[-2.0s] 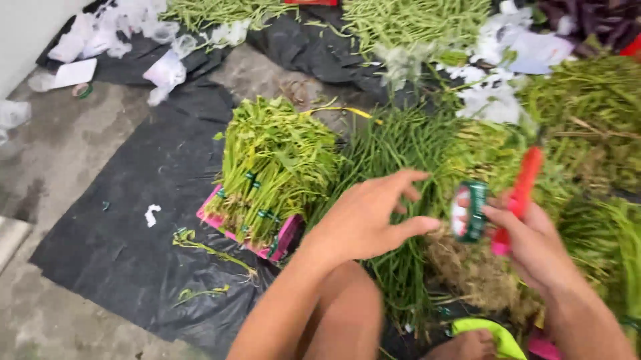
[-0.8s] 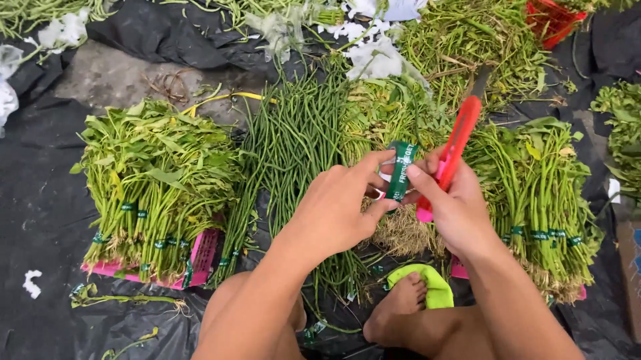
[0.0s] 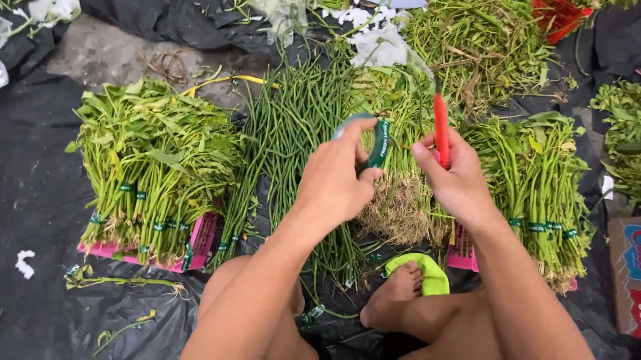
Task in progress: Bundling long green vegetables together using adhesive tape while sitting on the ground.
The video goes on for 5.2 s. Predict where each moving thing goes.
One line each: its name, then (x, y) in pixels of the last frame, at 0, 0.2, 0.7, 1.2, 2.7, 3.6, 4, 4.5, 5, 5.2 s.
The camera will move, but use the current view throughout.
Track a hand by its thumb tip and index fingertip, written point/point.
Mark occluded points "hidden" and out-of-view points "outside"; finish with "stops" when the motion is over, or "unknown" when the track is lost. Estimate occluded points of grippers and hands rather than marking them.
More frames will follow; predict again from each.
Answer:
green printed tape roll: (367, 142) (354, 135) (332, 128) (348, 128) (335, 129) (328, 124) (330, 124) (354, 136) (377, 148) (395, 167)
red-pink utility knife: (442, 132) (412, 142) (368, 182) hidden (380, 172) stops
small bunch of long green beans: hidden hidden hidden hidden hidden hidden hidden (406, 178) (430, 193) (419, 204)
left hand: (373, 173)/(367, 125) (364, 168)/(351, 108) (347, 156)/(328, 102) (354, 158)/(331, 96) (335, 158)/(321, 106) (327, 150)/(329, 113) (324, 141)/(343, 136) (359, 137)/(355, 141) (385, 168)/(394, 164) (400, 186)/(408, 179)
right hand: (419, 144)/(419, 150) (405, 155)/(409, 153) (381, 194)/(380, 191) (371, 152)/(363, 187) (402, 147)/(394, 142) (377, 165)/(377, 168) (394, 123)/(395, 126) (399, 180)/(392, 180) (404, 198)/(398, 195) (409, 211)/(400, 210)

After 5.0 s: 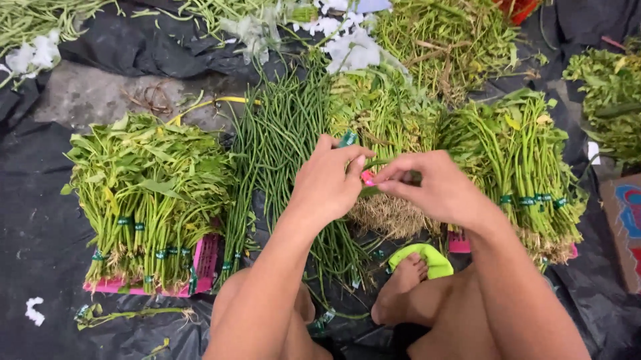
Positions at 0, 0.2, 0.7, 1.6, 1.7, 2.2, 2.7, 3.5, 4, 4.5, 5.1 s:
green printed tape roll: (347, 142) (366, 158) (375, 189) (369, 167) (368, 168) (372, 154) (374, 143) (364, 160) (361, 146) (364, 135) (377, 134)
small bunch of long green beans: (406, 178) (395, 191) (398, 182) (397, 154) (395, 154) (387, 154) (387, 142) (385, 145) (382, 134) (382, 148) (388, 151)
left hand: (356, 160)/(367, 155) (372, 175)/(383, 168) (382, 197)/(388, 182) (381, 177)/(385, 173) (381, 175)/(386, 171) (380, 167)/(382, 162) (380, 159)/(379, 166) (383, 158)/(387, 159) (381, 140)/(387, 134) (382, 125)/(385, 123) (381, 112)/(391, 107)
right hand: (381, 187)/(375, 185) (388, 199)/(378, 199) (390, 194)/(386, 182) (386, 155)/(405, 139) (384, 154)/(404, 141) (393, 145)/(410, 133) (386, 145)/(391, 130) (389, 143)/(390, 136) (383, 143)/(386, 113) (381, 152)/(389, 115) (402, 134)/(395, 125)

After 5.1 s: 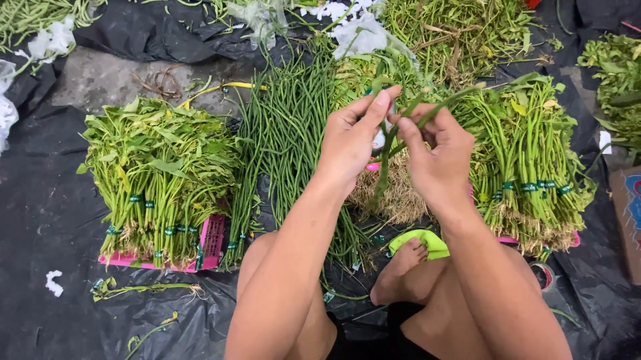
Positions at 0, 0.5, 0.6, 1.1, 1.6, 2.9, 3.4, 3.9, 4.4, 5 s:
green printed tape roll: (381, 118) (345, 129) (342, 133) (343, 133) (343, 130) (340, 128) (338, 127) (346, 125) (317, 99) (209, 74)
small bunch of long green beans: (391, 135) (378, 127) (375, 128) (372, 138) (371, 143) (366, 146) (361, 141) (354, 143) (305, 104) (206, 94)
left hand: (384, 96)/(395, 92) (364, 122)/(374, 133) (363, 127)/(374, 141) (367, 133)/(370, 128) (362, 132)/(371, 132) (365, 138)/(366, 147) (362, 133)/(362, 131) (369, 131)/(381, 155) (327, 103)/(342, 132) (222, 88)/(244, 111)
right hand: (405, 119)/(398, 110) (379, 129)/(367, 134) (367, 136)/(358, 145) (357, 151)/(355, 165) (360, 151)/(354, 164) (363, 162)/(368, 134) (359, 159)/(355, 154) (354, 161)/(351, 161) (353, 155)/(346, 155) (333, 203)/(335, 197)

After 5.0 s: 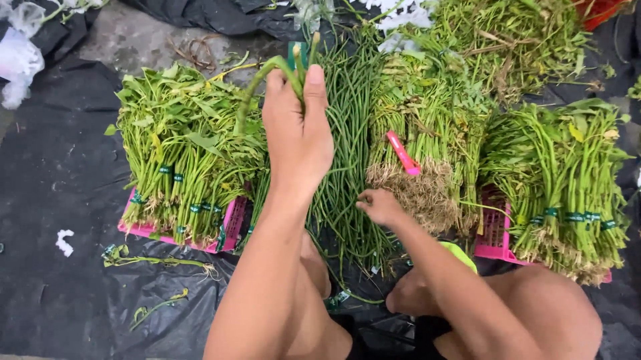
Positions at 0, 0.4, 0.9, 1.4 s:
green printed tape roll: (298, 57) (312, 59) (325, 66) (355, 107)
small bunch of long green beans: (290, 78) (302, 77) (305, 80) (329, 100)
small bunch of long green beans: hidden hidden (391, 146) (459, 79)
left hand: (314, 74)/(323, 102) (328, 76)/(335, 106) (325, 76)/(338, 116) (337, 84)/(358, 112)
right hand: (359, 204)/(360, 198) (352, 208)/(355, 200) (388, 137)/(382, 133) (469, 85)/(466, 66)

